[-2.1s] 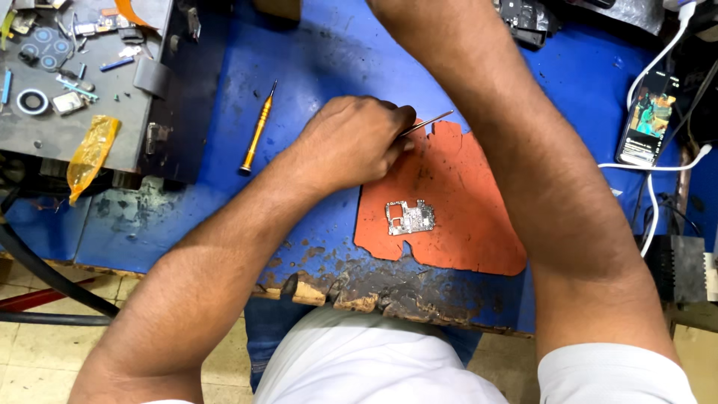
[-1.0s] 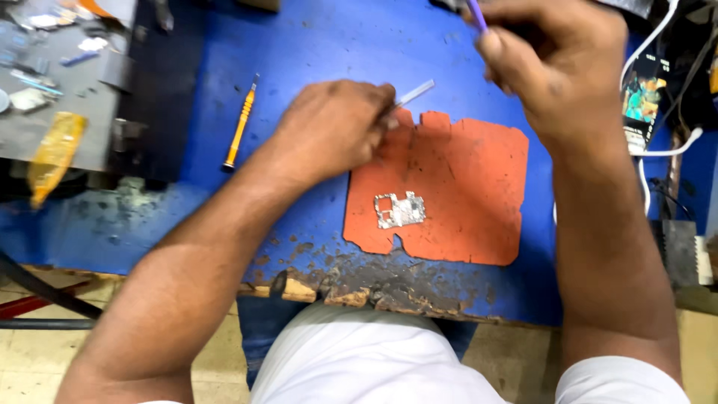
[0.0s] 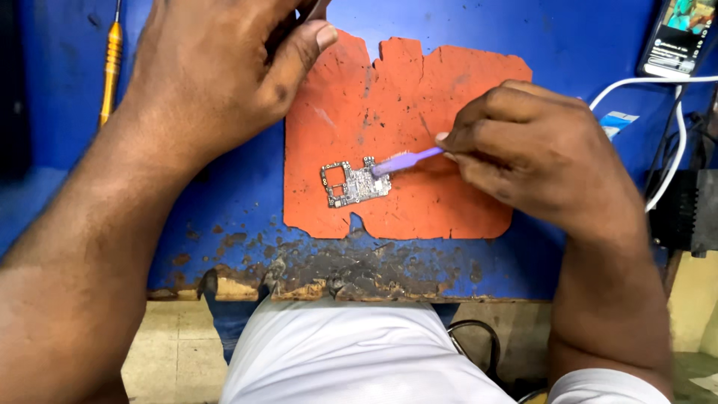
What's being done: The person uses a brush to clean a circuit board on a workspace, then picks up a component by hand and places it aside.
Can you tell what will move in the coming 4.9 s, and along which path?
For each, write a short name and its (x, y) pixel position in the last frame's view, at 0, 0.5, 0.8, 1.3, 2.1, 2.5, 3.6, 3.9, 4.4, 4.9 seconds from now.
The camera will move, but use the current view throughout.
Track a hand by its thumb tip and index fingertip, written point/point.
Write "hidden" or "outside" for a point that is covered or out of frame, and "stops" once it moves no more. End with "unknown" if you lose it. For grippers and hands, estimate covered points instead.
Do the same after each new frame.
purple toothbrush: (442, 149) (418, 161) (430, 159) (422, 163) (435, 151) (420, 162) (443, 141) (439, 140) (464, 125) (430, 145)
metal tweezers: (317, 9) outside outside (356, 5) (330, 44) (325, 36) outside stops
small circuit board: (355, 183) (355, 183) (355, 183) (355, 183) (355, 183) (355, 183) (377, 148) stops
left hand: (317, 38)/(299, 25) outside (341, 30)/(328, 8) (359, 49)/(331, 28) (334, 80)/(311, 48) (327, 72)/(300, 40) (348, 182)/(358, 129) (342, 171)/(388, 120) stops
right hand: (458, 162)/(452, 145) (430, 170)/(428, 152) (437, 176)/(435, 159) (423, 176)/(420, 159) (442, 160)/(439, 142) (428, 176)/(422, 156) (454, 151)/(448, 129) (461, 141)/(448, 132) (469, 127)/(458, 126) (458, 140)/(445, 142)

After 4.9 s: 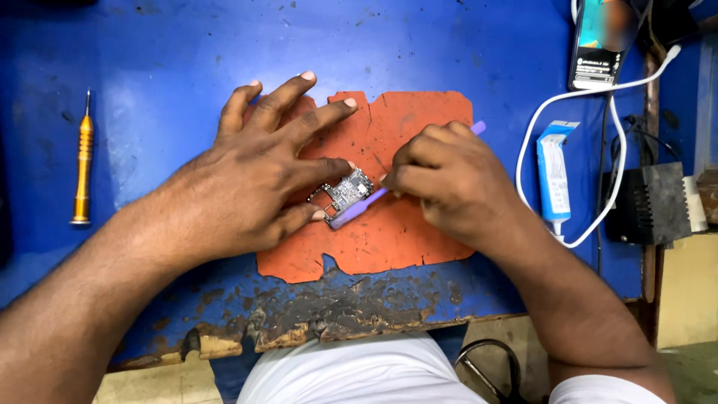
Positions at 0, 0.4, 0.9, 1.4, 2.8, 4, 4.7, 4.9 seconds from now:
purple toothbrush: (389, 186) (399, 183) (415, 160) (386, 178) (390, 175) (413, 171) (410, 180) (415, 177)
small circuit board: (342, 195) (345, 196) (340, 198) (342, 197) (343, 200) (361, 196) (347, 216) (348, 215)
left hand: (312, 220)/(345, 173) (313, 219)/(345, 174) (318, 219)/(344, 173) (314, 213)/(343, 169) (320, 217)/(349, 173) (314, 218)/(343, 175) (309, 229)/(349, 191) (313, 228)/(347, 192)
right hand: (413, 179)/(401, 183) (422, 175)/(410, 181) (421, 164)/(410, 165) (406, 171)/(397, 171) (411, 172)/(405, 174) (417, 170)/(412, 171) (422, 169)/(418, 169) (420, 170)/(412, 171)

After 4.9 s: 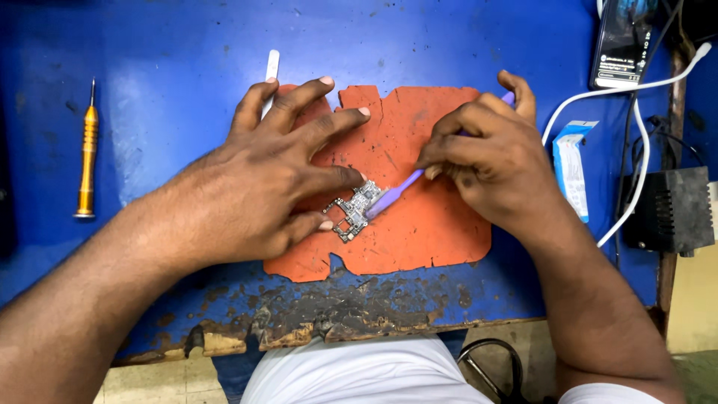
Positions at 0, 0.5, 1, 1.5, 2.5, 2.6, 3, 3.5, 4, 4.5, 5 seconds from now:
purple toothbrush: (424, 171) (404, 185) (410, 174) (407, 167) (394, 177) (402, 167) (416, 158) (401, 168) (420, 151) (397, 173) (424, 151)
left hand: (318, 223)/(353, 186) (319, 228)/(352, 183) (319, 224)/(353, 183) (320, 230)/(354, 184) (323, 226)/(352, 184) (326, 227)/(354, 183) (329, 227)/(358, 183) (326, 226)/(357, 181) (335, 224)/(359, 181) (333, 225)/(360, 180) (329, 226)/(357, 183)
right hand: (429, 163)/(421, 165) (413, 178)/(408, 178) (416, 170)/(410, 170) (415, 161)/(409, 159) (399, 172)/(408, 167) (401, 167)/(411, 161) (407, 160)/(415, 155) (406, 165)/(413, 159) (410, 156)/(419, 150) (404, 166)/(410, 162) (417, 153)/(425, 149)

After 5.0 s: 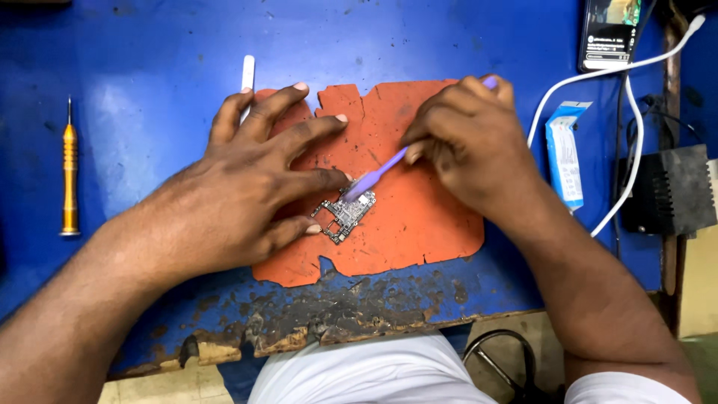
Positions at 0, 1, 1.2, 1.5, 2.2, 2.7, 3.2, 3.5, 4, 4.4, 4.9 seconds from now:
purple toothbrush: (406, 150) (400, 156) (383, 176) (389, 173) (389, 180) (404, 168) (403, 167) (414, 159) (389, 182) (396, 174) (412, 153)
right hand: (399, 152)/(406, 148) (394, 162)/(401, 156) (388, 172)/(396, 166) (393, 170)/(400, 164) (400, 176)/(403, 172) (405, 171)/(408, 165) (407, 170)/(409, 165) (408, 165)/(411, 159) (397, 182)/(403, 164) (401, 178)/(417, 164) (402, 161)/(419, 150)

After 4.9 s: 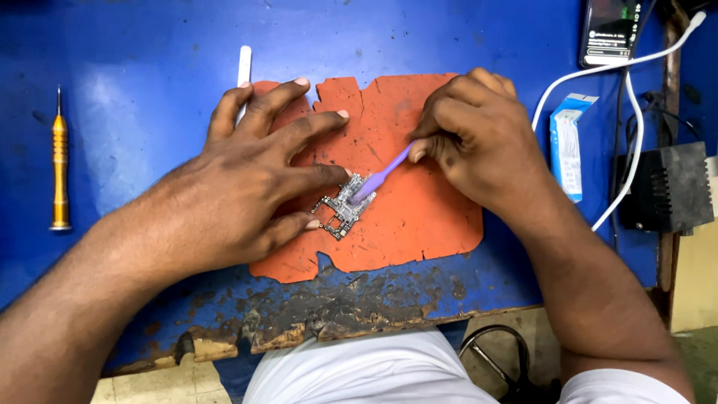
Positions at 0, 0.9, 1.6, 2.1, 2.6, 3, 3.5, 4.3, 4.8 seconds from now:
purple toothbrush: (411, 147) (388, 156) (397, 147) (393, 153) (385, 159) (400, 148) (391, 163) (382, 179) (415, 150)
right hand: (401, 155)/(418, 144) (389, 159)/(406, 149) (395, 152)/(408, 142) (394, 158)/(407, 148) (389, 161)/(404, 151) (394, 158)/(408, 145) (394, 166)/(408, 154) (391, 181)/(401, 169) (409, 159)/(420, 148)

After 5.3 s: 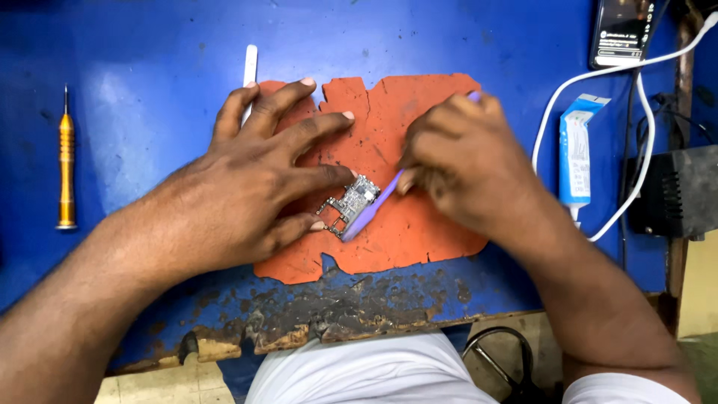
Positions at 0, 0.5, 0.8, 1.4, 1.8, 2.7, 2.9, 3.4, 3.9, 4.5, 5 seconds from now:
purple toothbrush: (402, 173) (418, 146) (407, 150) (389, 165) (403, 152) (403, 157) (416, 148) (413, 160) (403, 170) (391, 179) (417, 150)
right hand: (407, 175)/(420, 163) (407, 157)/(424, 143) (406, 157)/(420, 148) (401, 161)/(410, 157) (410, 153)/(418, 150) (410, 162)/(414, 160) (412, 161)/(421, 152) (419, 163)/(425, 158) (413, 171)/(422, 165) (410, 176)/(411, 172) (412, 162)/(423, 154)

